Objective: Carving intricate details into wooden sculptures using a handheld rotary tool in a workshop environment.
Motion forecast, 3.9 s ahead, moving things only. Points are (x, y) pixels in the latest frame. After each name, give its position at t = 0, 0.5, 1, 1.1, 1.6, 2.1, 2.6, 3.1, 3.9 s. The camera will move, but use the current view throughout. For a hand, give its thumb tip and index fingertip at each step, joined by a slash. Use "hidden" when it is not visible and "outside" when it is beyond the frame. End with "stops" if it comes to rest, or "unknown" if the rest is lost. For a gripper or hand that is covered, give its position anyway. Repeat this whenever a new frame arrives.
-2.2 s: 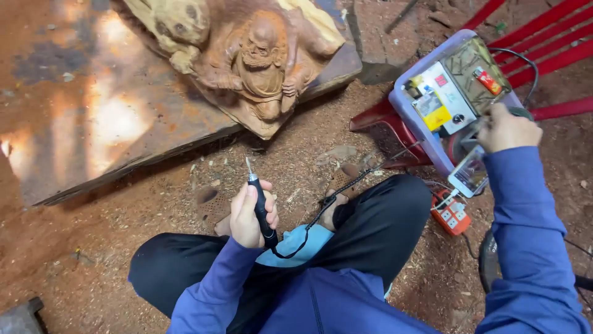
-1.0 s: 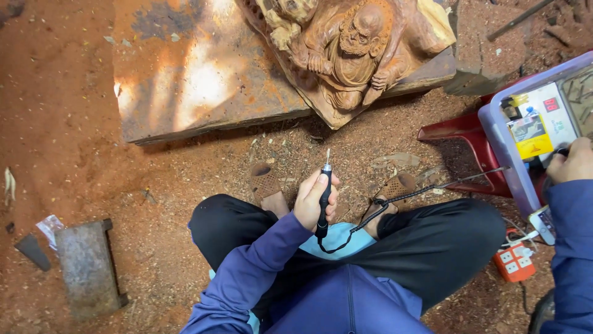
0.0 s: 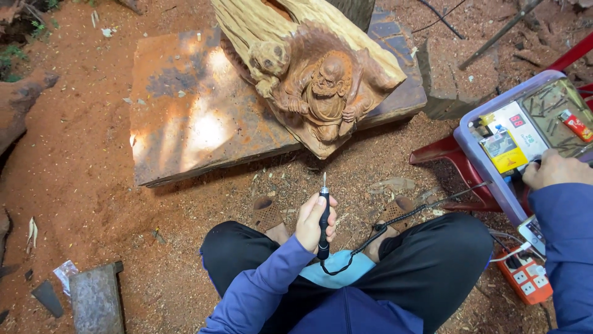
black handheld rotary carving tool: (324, 221) (334, 225) (358, 216) (354, 212) (330, 193) (328, 185) stops
left hand: (323, 197)/(334, 205) (333, 200)/(345, 207) (357, 191)/(368, 199) (351, 187)/(358, 192) (330, 167)/(337, 168) (325, 160)/(332, 161) stops
right hand: (532, 162)/(549, 168) (540, 163)/(544, 164) (395, 240)/(401, 212) (362, 224)/(365, 193) (329, 191)/(334, 168) (325, 183)/(330, 159) (325, 183)/(329, 159) (325, 184)/(329, 160) (322, 180)/(327, 156)

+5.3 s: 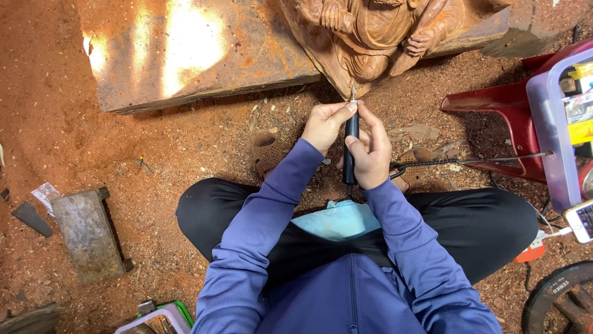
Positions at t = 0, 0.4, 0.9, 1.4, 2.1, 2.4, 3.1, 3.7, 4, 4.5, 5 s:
right hand: (351, 137)/(362, 102) (349, 141)/(361, 107) (350, 138)/(362, 104) (348, 141)/(360, 108) (347, 142)/(359, 109) (347, 142)/(360, 108) (347, 139)/(358, 106) (341, 140)/(354, 110) (342, 139)/(356, 110) (339, 136)/(354, 102) (338, 135)/(353, 104)

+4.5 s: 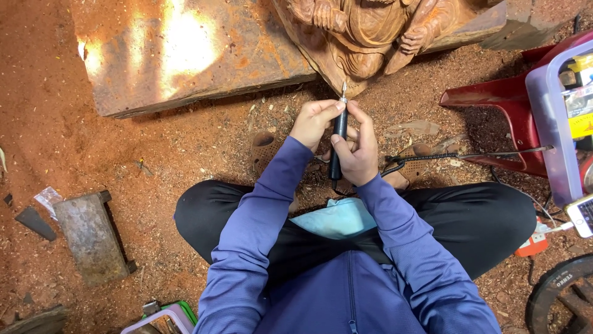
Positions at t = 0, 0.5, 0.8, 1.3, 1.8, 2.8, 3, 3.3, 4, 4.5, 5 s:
left hand: (345, 105)/(353, 105) (344, 102)/(350, 102) (357, 117)/(363, 118) (354, 106)/(361, 110) (354, 106)/(360, 109) (358, 111)/(364, 113) stops
right hand: (335, 135)/(350, 101) (334, 134)/(348, 102) (344, 141)/(358, 112) (348, 136)/(359, 105) (348, 134)/(360, 101) (347, 136)/(360, 103) (349, 138)/(360, 108) stops

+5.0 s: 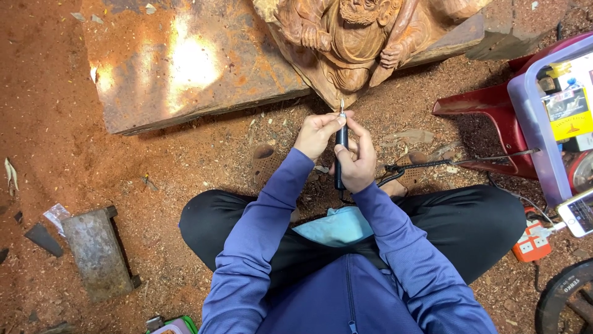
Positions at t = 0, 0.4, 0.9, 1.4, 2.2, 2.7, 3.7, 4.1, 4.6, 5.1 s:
black handheld rotary carving tool: (341, 149) (342, 151) (346, 148) (346, 148) (349, 147) (347, 148) (359, 157) (356, 161) (352, 169) (366, 172)
left hand: (348, 121)/(354, 124) (346, 123)/(352, 124) (349, 117)/(354, 116) (349, 118)/(354, 118) (352, 118)/(357, 118) (351, 119)/(356, 121) (365, 132)/(368, 131) (354, 136)/(359, 136) (353, 142)/(361, 142) (366, 140)/(377, 140)
right hand: (339, 147)/(349, 119) (340, 149)/(349, 121) (346, 145)/(353, 115) (345, 146)/(353, 116) (348, 144)/(355, 113) (346, 146)/(353, 117) (357, 163)/(372, 130) (354, 169)/(365, 134) (348, 177)/(358, 142) (359, 192)/(374, 149)

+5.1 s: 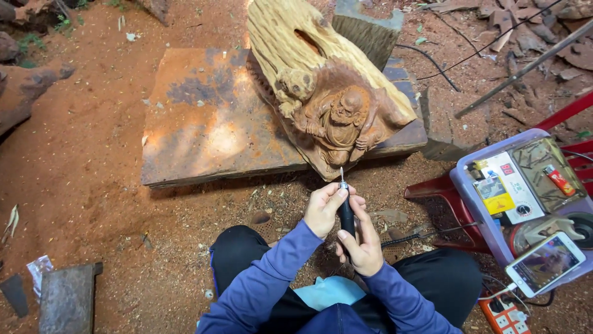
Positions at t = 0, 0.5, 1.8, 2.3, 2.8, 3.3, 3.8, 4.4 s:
black handheld rotary carving tool: (346, 215) (380, 210) (423, 120) (401, 161) (397, 181) (333, 233) (329, 241) (333, 239)
carved wooden figure sculpture: (328, 90) (328, 90) (316, 99) (305, 121) (311, 138) stops
left hand: (345, 190)/(353, 192) (383, 184)/(391, 181) (304, 170)/(312, 167) (304, 179)/(291, 189) (312, 236)/(314, 244) (331, 216)/(339, 216) (327, 220)/(339, 223) (335, 216)/(346, 216)
right hand: (341, 231)/(351, 199) (374, 224)/(395, 193) (396, 116)/(396, 124) (382, 152)/(383, 163) (382, 183)/(392, 175) (333, 248)/(335, 215) (442, 262)/(457, 244) (335, 255)/(338, 224)

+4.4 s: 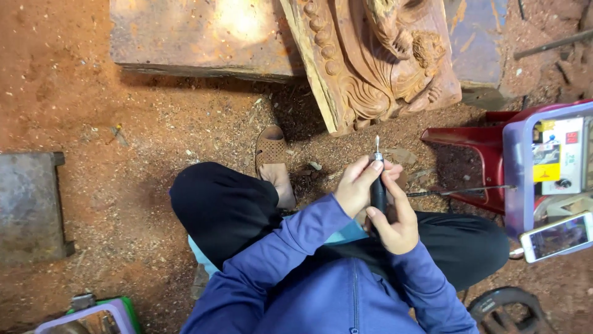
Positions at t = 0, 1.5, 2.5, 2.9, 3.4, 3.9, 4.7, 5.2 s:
black handheld rotary carving tool: (378, 190) (420, 158) (416, 161) (414, 154) stops
left hand: (389, 164)/(400, 167) (393, 136)/(403, 128) (388, 136)/(398, 128) (386, 133)/(398, 129) (386, 133)/(398, 131) (389, 130)/(400, 126) (391, 128)/(397, 121) (391, 126)/(397, 121)
right hand: (375, 208)/(387, 174) (400, 164)/(395, 133) (406, 174)/(398, 138) (407, 168)/(405, 141) (411, 166)/(405, 141) stops

